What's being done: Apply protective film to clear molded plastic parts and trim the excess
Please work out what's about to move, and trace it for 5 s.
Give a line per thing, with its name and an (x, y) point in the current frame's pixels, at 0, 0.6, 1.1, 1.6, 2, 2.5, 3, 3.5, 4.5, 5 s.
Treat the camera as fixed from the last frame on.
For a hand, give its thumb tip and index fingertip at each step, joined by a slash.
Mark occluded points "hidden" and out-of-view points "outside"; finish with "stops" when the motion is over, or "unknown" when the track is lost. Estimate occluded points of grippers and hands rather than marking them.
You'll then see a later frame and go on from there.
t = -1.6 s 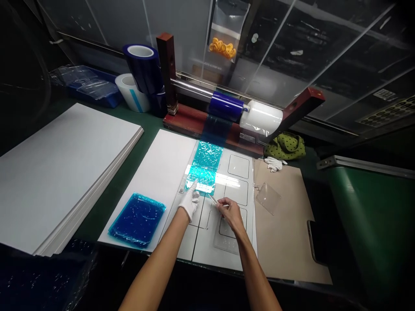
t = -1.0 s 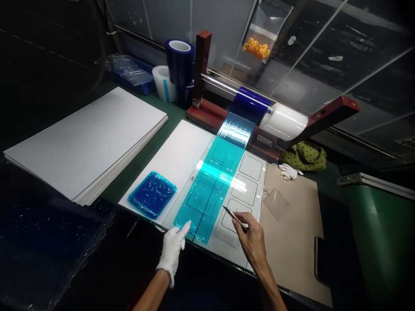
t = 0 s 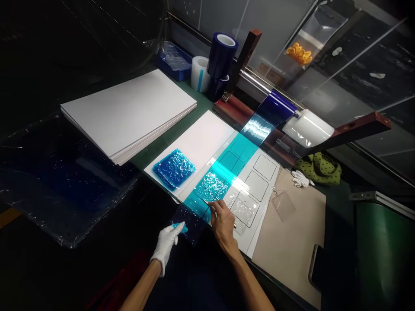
slim metal craft knife: (207, 203) (211, 206) (238, 230) (249, 225) (267, 240) stops
plastic part covered in blue film: (189, 224) (189, 224) (186, 226) (176, 171) (176, 168) (185, 175) stops
clear molded plastic panel: (283, 206) (283, 206) (283, 206) (283, 206) (283, 206) (289, 208) (337, 278) outside outside outside
clear molded plastic panel: hidden hidden hidden hidden hidden hidden (288, 241) (284, 295) outside outside
clear plastic sprue: (276, 192) (276, 192) (276, 192) (276, 192) (276, 192) (278, 191) (312, 250) (297, 293) outside outside
left hand: (184, 223)/(181, 236) (184, 223)/(179, 235) (180, 227)/(169, 244) (169, 174)/(156, 186) (171, 173)/(164, 181) (200, 216)/(187, 221) (286, 280)/(291, 222) (273, 310)/(326, 297) outside unknown
right hand: (213, 206)/(208, 204) (214, 208)/(208, 208) (242, 231)/(237, 230) (252, 228)/(250, 226) (273, 243)/(270, 241) (284, 189)/(283, 188) (352, 266)/(332, 259) outside/(309, 292) outside outside

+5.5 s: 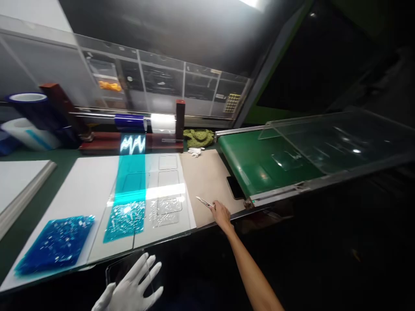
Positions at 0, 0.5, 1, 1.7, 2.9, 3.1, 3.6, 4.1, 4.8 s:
slim metal craft knife: (206, 203) (197, 220) outside outside (217, 201) stops
clear molded plastic panel: (131, 303) outside outside outside (149, 276) (159, 260) (174, 221) (171, 183) (168, 180)
clear molded plastic panel: (133, 299) outside outside outside (138, 284) (148, 271) (155, 249) (158, 261) (151, 249)
right hand: (212, 212)/(213, 211) (195, 221)/(191, 226) outside outside (180, 241)/(182, 208) (159, 296)/(159, 228) (171, 240)/(167, 203) (168, 194)/(166, 177) (167, 193)/(165, 176)

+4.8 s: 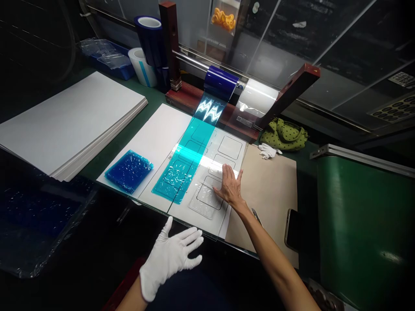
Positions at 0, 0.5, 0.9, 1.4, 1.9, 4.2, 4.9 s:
slim metal craft knife: (256, 216) (256, 216) (256, 216) (256, 216) (256, 216) (237, 209) (219, 226)
clear protective film strip: (207, 194) (207, 194) (207, 194) (207, 194) (207, 194) (207, 194) (209, 183)
clear molded plastic panel: (224, 173) (230, 147) stops
clear molded plastic panel: (182, 243) (202, 213) (200, 214) (206, 207) (225, 175) (221, 168) (221, 168)
left hand: (174, 221)/(200, 229) (213, 253)/(197, 186) (205, 239)/(203, 186) (202, 228)/(205, 186) (198, 256)/(184, 217) (195, 196)/(191, 193) unknown
right hand: (216, 183)/(223, 165) (199, 244)/(218, 190) (217, 252)/(242, 198) (206, 225)/(215, 188) (222, 184)/(234, 167) (244, 215)/(240, 213) (222, 231)/(220, 231)

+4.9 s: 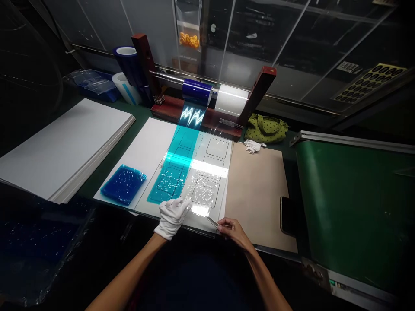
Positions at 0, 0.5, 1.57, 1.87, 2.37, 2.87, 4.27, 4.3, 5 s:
slim metal craft knife: (215, 224) (218, 214) (183, 187) (158, 167) (167, 168) (181, 196) (188, 202) (188, 200) (215, 193)
plastic part covered in blue film: (168, 186) (168, 186) (168, 186) (168, 186) (168, 186) (168, 186) (124, 185) stops
clear protective film strip: (198, 182) (197, 173) (204, 169) (213, 171) (213, 171) (213, 171) (213, 171) (213, 171) (209, 176)
right hand: (217, 227)/(216, 228) (226, 223)/(226, 219) (198, 197)/(197, 197) (176, 175)/(175, 177) (179, 173)/(179, 177) (194, 203)/(192, 203) (196, 205)/(199, 204) (196, 203)/(199, 202) (219, 198)/(219, 199)

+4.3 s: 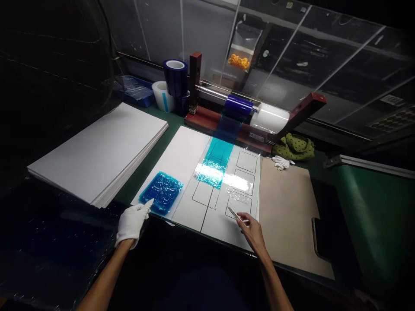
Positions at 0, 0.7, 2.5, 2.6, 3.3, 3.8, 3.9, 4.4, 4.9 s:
slim metal craft knife: (236, 215) (254, 209) (306, 251) stops
clear protective film strip: (241, 184) (239, 188) (236, 237) stops
left hand: (157, 201)/(152, 213) (239, 209)/(244, 188) (246, 287)/outside unknown
right hand: (237, 217)/(236, 216) (255, 213)/(253, 214) unknown

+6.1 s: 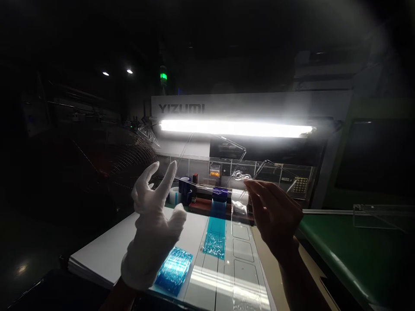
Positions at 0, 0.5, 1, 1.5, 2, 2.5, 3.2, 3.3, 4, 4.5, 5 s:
slim metal craft knife: (303, 287) (303, 287) (303, 287) (303, 287) (303, 287) (303, 287) (303, 287) (303, 287) (303, 287) (291, 268) (290, 275)
clear molded plastic panel: (209, 162) (199, 173) (190, 241) (186, 262) (183, 283) (204, 274) (255, 307) (252, 306) (255, 288) (257, 276) (280, 280)
clear molded plastic panel: (274, 190) (260, 189) (237, 252) (235, 266) (228, 287) (238, 273) (257, 310) (254, 310) (257, 290) (258, 277) (281, 280)
clear plastic sprue: (241, 176) (232, 182) (211, 237) (208, 260) (200, 270) (221, 274) outside outside hidden hidden hidden
left hand: (181, 205)/(176, 167) (179, 217)/(170, 184) (204, 288)/(186, 215) (184, 295)/(183, 231) outside/(184, 249) (196, 302)/(206, 251) outside/(238, 270) outside/(240, 275) unknown
right hand: (248, 188)/(242, 186) (239, 194)/(232, 191) (223, 238)/(218, 243) (243, 308)/(226, 227) outside/(221, 250) (249, 309)/(230, 236) outside outside outside (292, 271)/(288, 273) outside/(299, 291)

